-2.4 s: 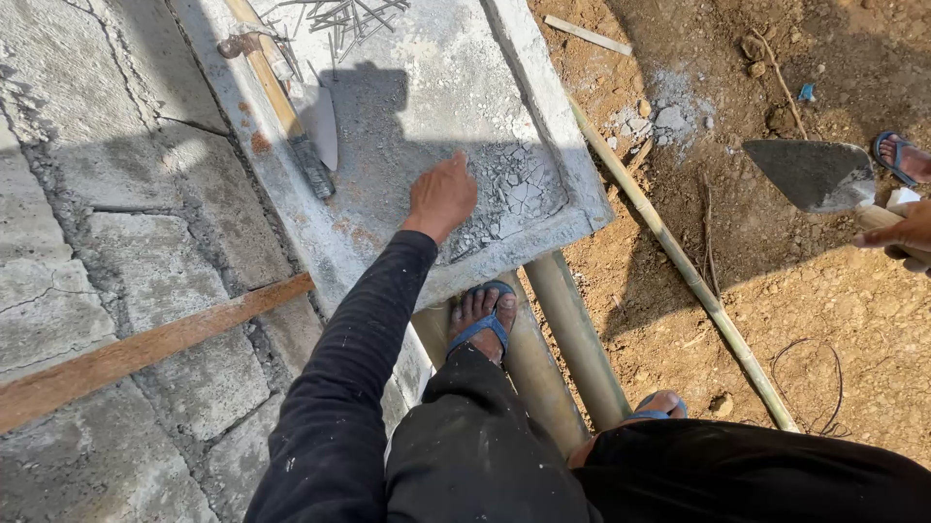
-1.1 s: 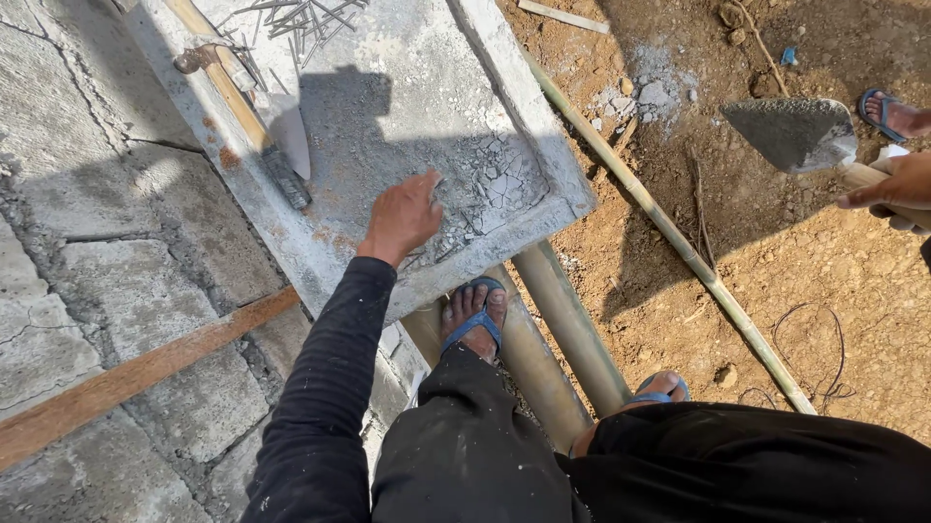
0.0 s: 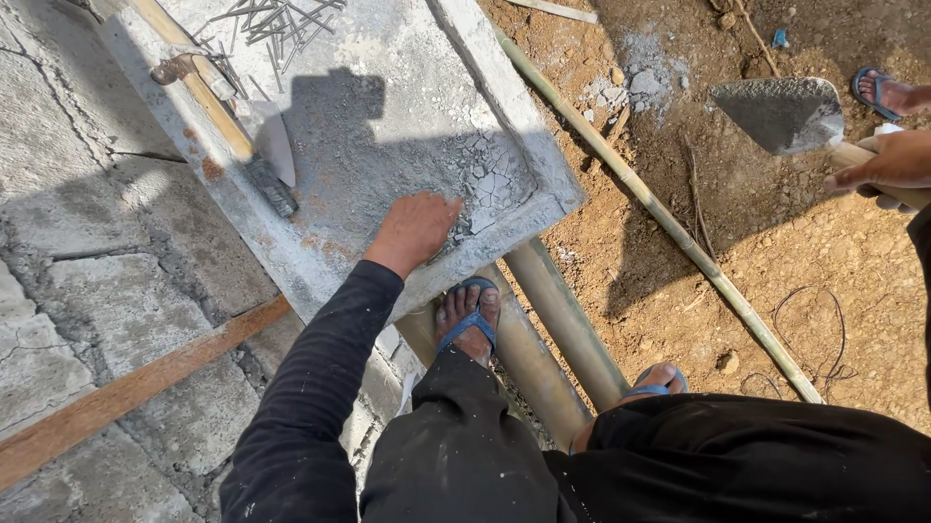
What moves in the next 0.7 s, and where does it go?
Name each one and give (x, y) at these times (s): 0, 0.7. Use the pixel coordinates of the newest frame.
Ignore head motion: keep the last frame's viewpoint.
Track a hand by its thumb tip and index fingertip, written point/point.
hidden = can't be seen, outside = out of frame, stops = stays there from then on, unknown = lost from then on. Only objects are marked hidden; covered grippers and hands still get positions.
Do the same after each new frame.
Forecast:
left hand: (443, 216)/(450, 207) (428, 211)/(418, 200)

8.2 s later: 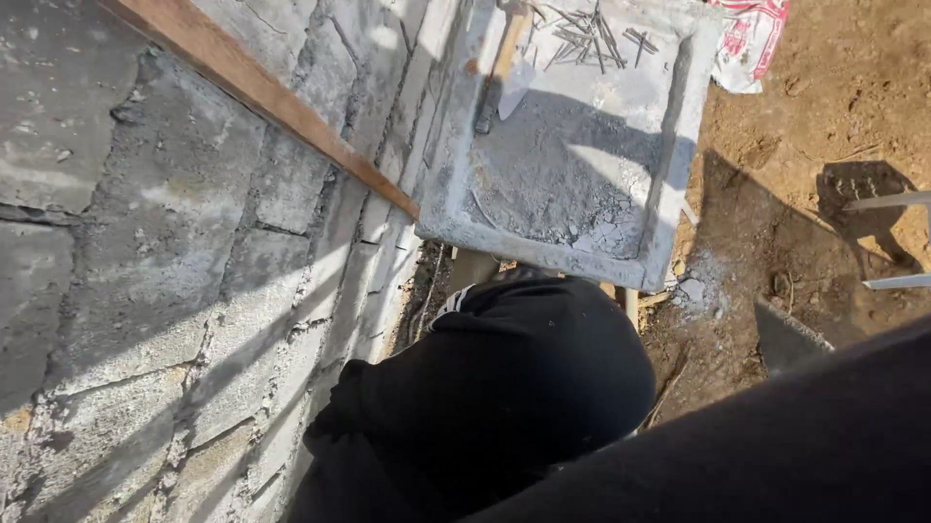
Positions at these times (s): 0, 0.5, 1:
left hand: (779, 207)/(800, 199) (794, 183)/(832, 164) (568, 151)/(570, 142)

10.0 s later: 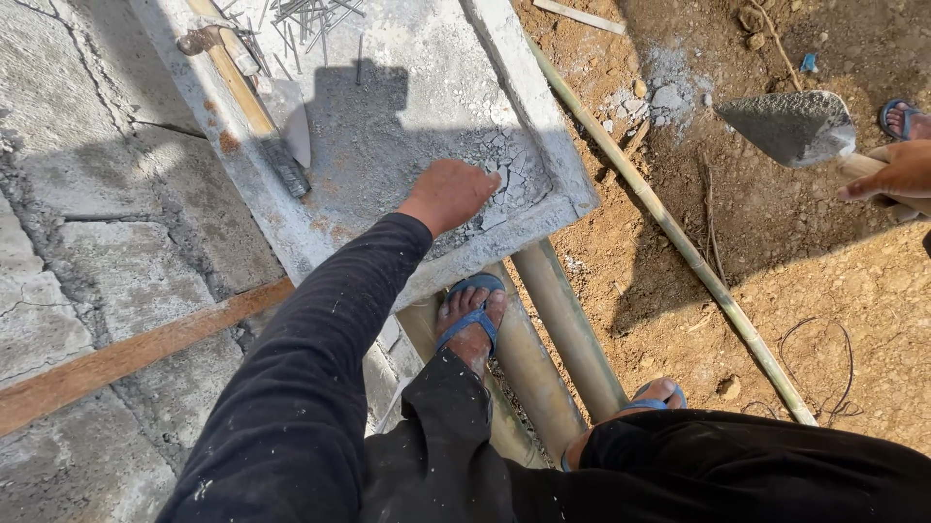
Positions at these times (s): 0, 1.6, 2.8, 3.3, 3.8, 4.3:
pointed trowel with wooden handle: (809, 134) (799, 122) (731, 73) outside outside outside
left hand: (482, 186)/(488, 183) (298, 49)/(300, 62) (542, 122)/(536, 119) (478, 19)/(472, 18) outside outside
right hand: (838, 195)/(855, 188) (833, 181)/(845, 171) (745, 169)/(761, 170) (547, 234)/(539, 172) (581, 260)/(603, 206) (572, 254)/(595, 204)

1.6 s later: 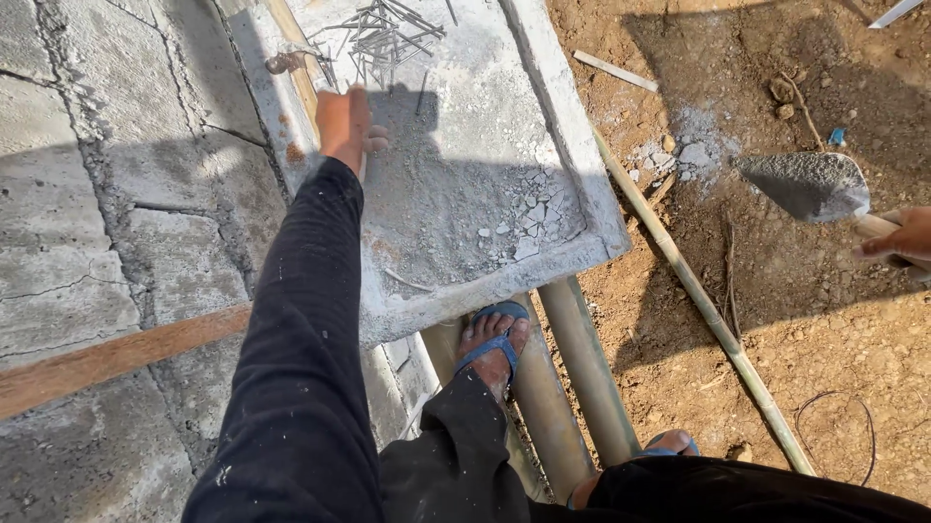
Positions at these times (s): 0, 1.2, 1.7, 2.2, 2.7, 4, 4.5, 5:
pointed trowel with wooden handle: (823, 193) (765, 147) (490, 20) outside outside outside outside outside
left hand: (364, 89)/(362, 100) (586, 176)/(577, 171) (536, 81)/(528, 78) outside/(500, 7) (470, 4)/(473, 10) outside outside (497, 17)/outside
right hand: (856, 253)/(868, 244) (775, 236)/(790, 238) (585, 282)/(581, 223) (608, 308)/(632, 256) (601, 301)/(624, 254) (601, 293)/(625, 248) (605, 295)/(623, 253) (604, 297)/(624, 257)

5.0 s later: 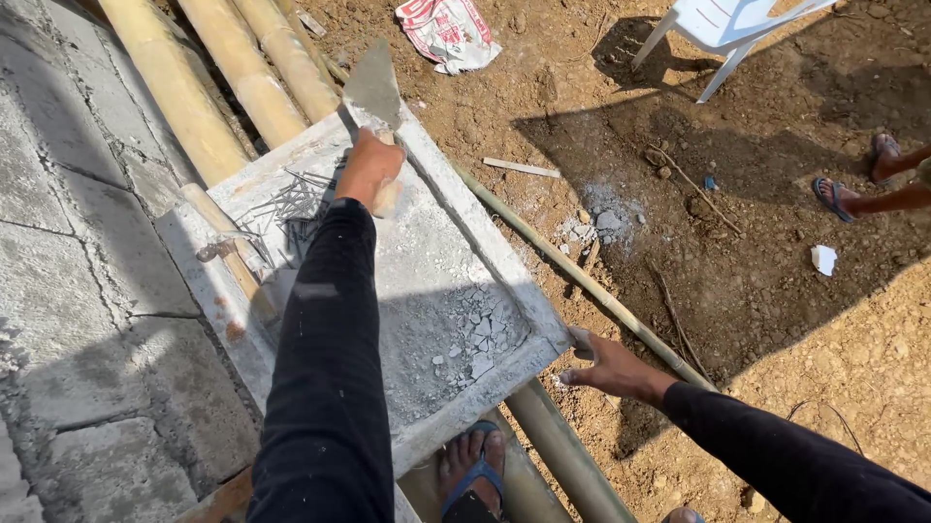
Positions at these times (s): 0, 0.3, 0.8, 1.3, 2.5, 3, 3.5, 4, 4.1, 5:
pointed trowel with wooden handle: (375, 105) (375, 119) (375, 149) (407, 178) (499, 296) (466, 251) (335, 228) (350, 231) (329, 193) (332, 186)
left hand: (395, 157)/(363, 136) (401, 177)/(375, 156) (400, 207)/(377, 189) (413, 249)/(390, 212) (472, 350)/(455, 306) (468, 342)/(450, 306) (348, 310)/(325, 266) (342, 313)/(333, 276) (335, 259)/(325, 228) (395, 208)/(355, 207)
right hand: (559, 381)/(568, 332) (560, 378)/(563, 336) (555, 382)/(563, 331) (555, 381)/(556, 337) (563, 385)/(563, 338) (701, 326)/(685, 300) (795, 295)/(789, 280) (757, 285)/(752, 261) (752, 282)/(747, 261) (645, 306)/(641, 281)

